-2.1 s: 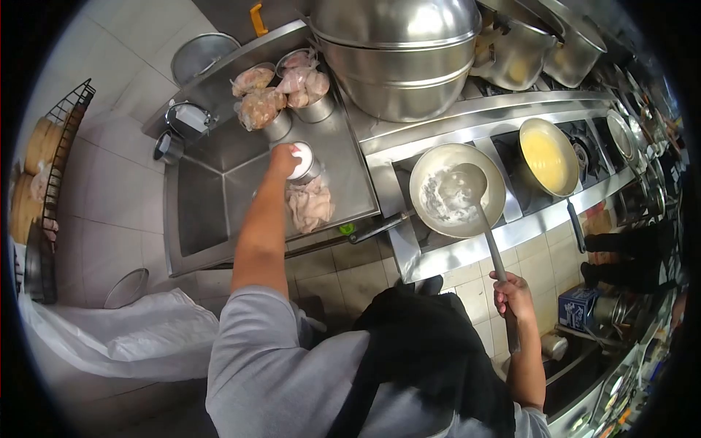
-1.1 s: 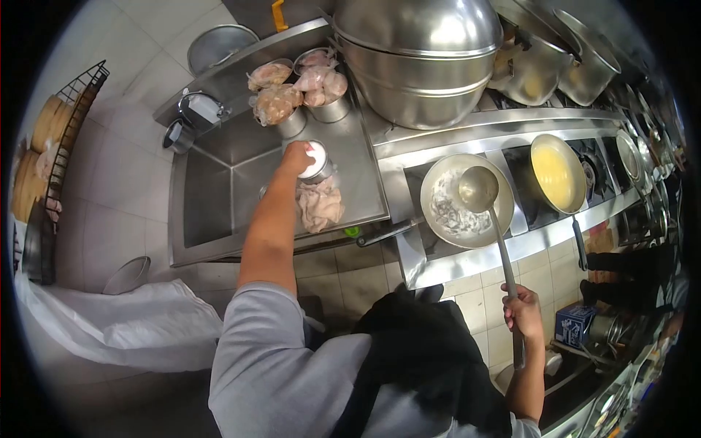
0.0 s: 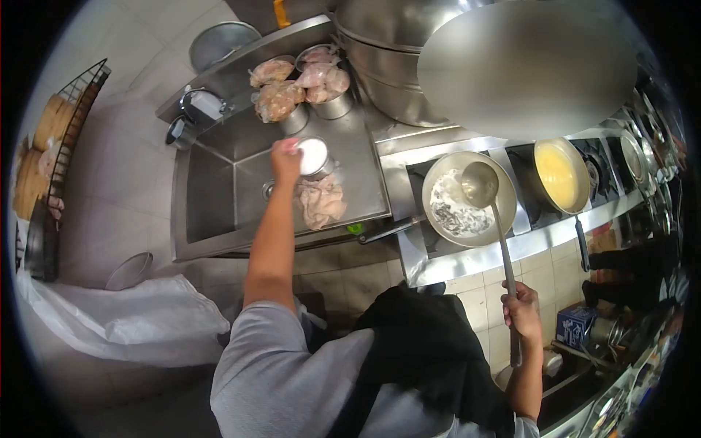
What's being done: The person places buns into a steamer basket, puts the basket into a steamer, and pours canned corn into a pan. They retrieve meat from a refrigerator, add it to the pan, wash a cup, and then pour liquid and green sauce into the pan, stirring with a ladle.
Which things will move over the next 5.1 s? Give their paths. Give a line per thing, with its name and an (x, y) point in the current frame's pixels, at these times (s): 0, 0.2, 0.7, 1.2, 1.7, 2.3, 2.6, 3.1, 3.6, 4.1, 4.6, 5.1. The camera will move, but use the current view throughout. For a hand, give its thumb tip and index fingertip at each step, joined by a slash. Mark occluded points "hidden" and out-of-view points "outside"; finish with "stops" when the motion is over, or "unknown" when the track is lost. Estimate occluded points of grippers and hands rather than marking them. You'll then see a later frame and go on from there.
metal cup of white liquid: (313, 159) (309, 158) (311, 156) (388, 163) (461, 180) (464, 178) (467, 178) (468, 175) (473, 174) (472, 171) (476, 170) (473, 165)
long-handled metal ladle: (504, 247) (507, 246) (502, 258) (526, 245) (525, 266) (519, 259) (529, 260) (523, 255) (531, 251) (527, 269) (524, 255) (521, 267)
left hand: (298, 147)/(294, 139) (295, 163)/(291, 163) (298, 163)/(294, 164) (368, 169)/(361, 165) (442, 178)/(434, 177) (444, 175)/(438, 176) (446, 177)/(440, 178) (446, 173)/(440, 175) (451, 170)/(444, 172) (449, 166)/(443, 169) (452, 165)/(445, 165) (449, 162)/(442, 161)
right hand: (506, 295)/(503, 285) (507, 292)/(507, 283) (513, 287)/(505, 281) (530, 285)/(526, 280) (531, 290)/(525, 286) (523, 286)/(520, 286) (536, 287)/(528, 282) (529, 286)/(528, 280) (535, 289)/(530, 283) (534, 286)/(527, 283) (528, 290)/(528, 284) (526, 297)/(520, 289)

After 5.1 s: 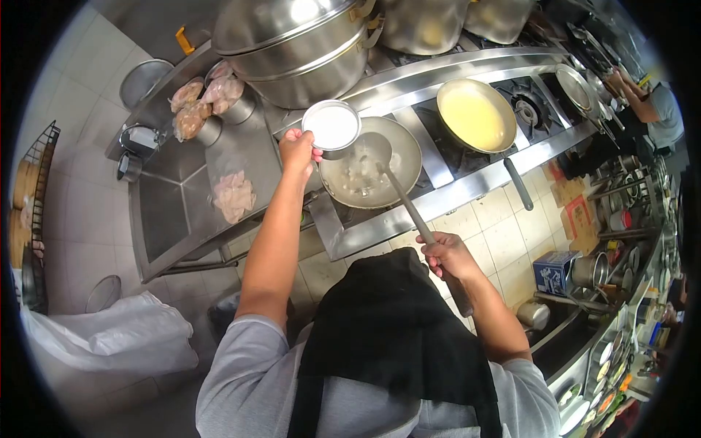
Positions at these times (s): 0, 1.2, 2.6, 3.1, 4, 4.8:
metal cup of white liquid: (331, 127) (597, 234) (628, 324) stops
long-handled metal ladle: (414, 215) hidden hidden (344, 217) stops
left hand: (312, 132)/(305, 133) (583, 208)/(583, 202) (635, 307)/(631, 303) (556, 240)/(549, 241) (491, 183)/(495, 184) (468, 204)/(482, 201)
right hand: (426, 246)/(419, 239) (520, 314)/(518, 303) unknown

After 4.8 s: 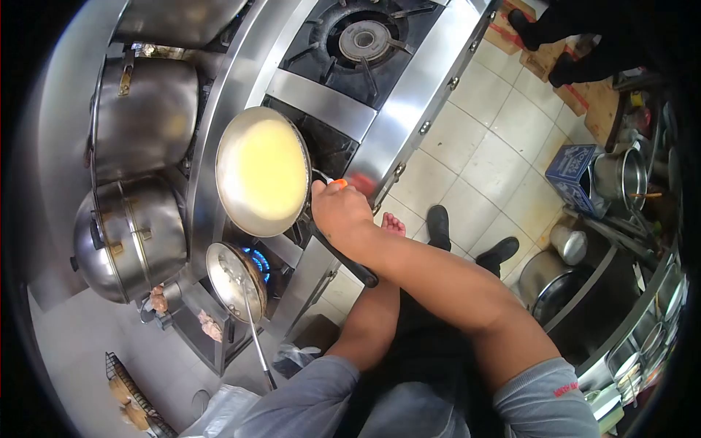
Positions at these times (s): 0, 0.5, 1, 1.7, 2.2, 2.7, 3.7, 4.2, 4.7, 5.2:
orange long-nosed stove lighter: (335, 183) (335, 177) (655, 265) hidden hidden hidden hidden hidden hidden hidden
green plastic jug of green sauce: (608, 425) (608, 425) (608, 425) (608, 425) (608, 425) (608, 425) (611, 421) hidden hidden outside
left hand: (370, 221)/(384, 209) (367, 212)/(374, 200) (438, 208)/(446, 212) (426, 271)/(417, 275) unknown
right hand: (331, 205)/(332, 196) (332, 200)/(331, 190) (639, 320)/(652, 297) unknown

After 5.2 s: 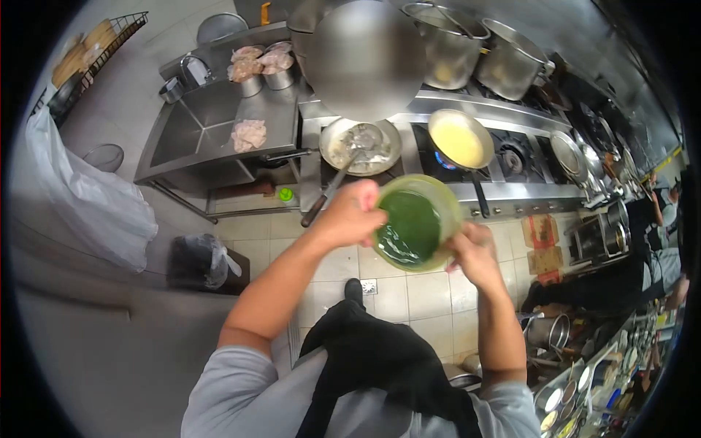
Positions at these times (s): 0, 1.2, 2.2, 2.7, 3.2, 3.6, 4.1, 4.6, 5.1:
long-handled metal ladle: (337, 180) (404, 165) (393, 155) (392, 161) (392, 162) (396, 165) (396, 178) (400, 163) (392, 177)
green plastic jug of green sauce: (414, 222) (320, 92) (328, 84) (327, 84) (326, 84) (311, 81) (279, 138) (275, 182) (265, 181)
left hand: (387, 213)/(371, 207) (291, 95)/(287, 96) (309, 84)/(304, 84) (307, 83)/(301, 85) (304, 82)/(298, 84) (289, 89)/(284, 88) (250, 161)/(248, 161) (250, 209)/(247, 210) (247, 207)/(241, 207)
right hand: (455, 233)/(447, 240) (423, 185)/(422, 183) (407, 157)/(400, 161) (410, 161)/(403, 166) (410, 161)/(403, 166) (405, 179)/(402, 182) (405, 192)/(405, 195) (415, 182)/(416, 181) (403, 181)/(396, 183)

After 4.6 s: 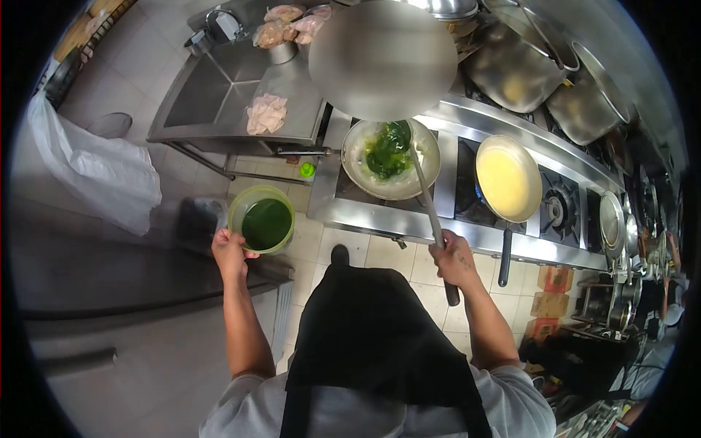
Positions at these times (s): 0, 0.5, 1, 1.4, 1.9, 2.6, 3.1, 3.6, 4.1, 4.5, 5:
long-handled metal ladle: (428, 201) (406, 218) (421, 204) (397, 217) (422, 205) (423, 207) (403, 217) (419, 216) (420, 212) (420, 214) (417, 223)
green plastic jug of green sauce: (263, 220) (261, 212) (263, 203) (262, 206) (259, 198) (267, 187) (271, 173) (321, 128) (352, 106) (353, 107) (349, 101)
left hand: (239, 232)/(235, 233) (239, 223)/(232, 223) (240, 213)/(231, 213) (238, 214)/(232, 214) (233, 206)/(227, 205) (241, 193)/(234, 194) (244, 175)/(235, 177) (294, 118)/(284, 121) (333, 92)/(325, 92) (335, 92)/(329, 89) (326, 88)/(321, 88)
right hand: (434, 247)/(436, 242) (419, 244)/(410, 242) (421, 256)/(427, 250) (411, 247)/(404, 244) (420, 252)/(431, 241) (422, 257)/(431, 251) (410, 262)/(407, 257) (426, 259)/(419, 251) stops

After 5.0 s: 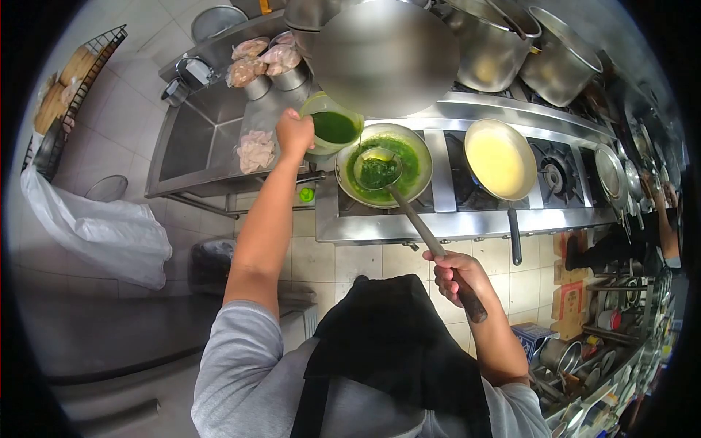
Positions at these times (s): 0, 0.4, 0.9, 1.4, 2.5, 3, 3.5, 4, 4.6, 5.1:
long-handled metal ladle: (419, 226) (421, 206) (399, 224) (414, 213) (394, 228) (417, 201) (397, 216) (413, 221) (416, 206) (392, 224)
green plastic jug of green sauce: (331, 124) (298, 144) (272, 242) (274, 252) (280, 252) (281, 252) (282, 252) stops
left hand: (307, 116)/(301, 117) (267, 156)/(263, 156) (251, 252)/(247, 255) (255, 263)/(251, 265) (262, 264)/(256, 265) (262, 264)/(256, 266) (263, 264)/(257, 265) stops
right hand: (440, 256)/(429, 253) (431, 258)/(435, 252) (417, 245)/(408, 243) (420, 257)/(428, 249) (416, 250)/(406, 249) (427, 248)/(434, 233) (409, 255)/(405, 250) (416, 267)/(419, 263) (425, 260)/(432, 244) (412, 252)/(400, 250)

